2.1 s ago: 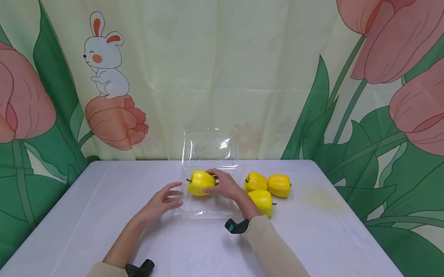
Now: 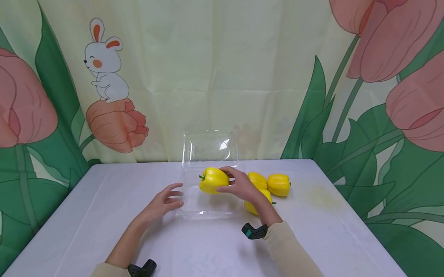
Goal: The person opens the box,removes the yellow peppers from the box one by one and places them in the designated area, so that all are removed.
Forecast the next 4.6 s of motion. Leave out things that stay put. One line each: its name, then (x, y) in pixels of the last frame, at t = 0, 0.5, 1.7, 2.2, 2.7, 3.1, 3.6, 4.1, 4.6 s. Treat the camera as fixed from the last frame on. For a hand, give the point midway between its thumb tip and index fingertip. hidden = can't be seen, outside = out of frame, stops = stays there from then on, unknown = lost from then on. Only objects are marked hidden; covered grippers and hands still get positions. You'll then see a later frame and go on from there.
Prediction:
yellow bell pepper: (214, 181) (216, 179) (225, 178) (229, 178) (234, 178) (238, 178) (241, 177) (242, 178) (247, 179)
right hand: (218, 179) (221, 179) (230, 177) (235, 177) (240, 177) (245, 177) (248, 177) (249, 177) (254, 179)

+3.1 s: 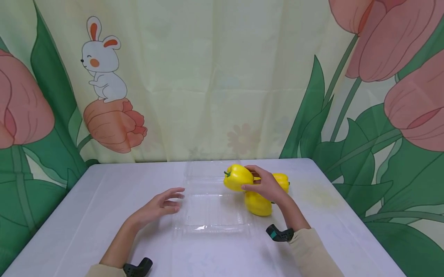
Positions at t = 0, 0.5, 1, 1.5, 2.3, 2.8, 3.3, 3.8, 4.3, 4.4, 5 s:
yellow bell pepper: (238, 178) (241, 177) (242, 178) (247, 179) (252, 179) (254, 180) (258, 180) (263, 181) (267, 182) stops
right hand: (245, 177) (247, 177) (249, 177) (253, 179) (259, 180) (261, 180) (265, 180) (270, 180) (273, 181) stops

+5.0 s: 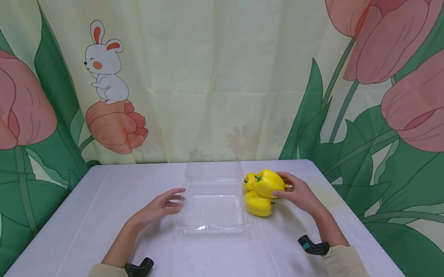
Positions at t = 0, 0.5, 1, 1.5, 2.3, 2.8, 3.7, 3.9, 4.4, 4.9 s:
yellow bell pepper: (269, 184) (271, 184) (276, 185) (280, 187) (286, 192) (289, 195) (292, 201) (291, 203) (289, 206) hidden
right hand: (276, 182) (278, 182) (282, 183) (287, 186) (294, 190) (296, 194) (298, 201) (298, 202) (295, 205) unknown

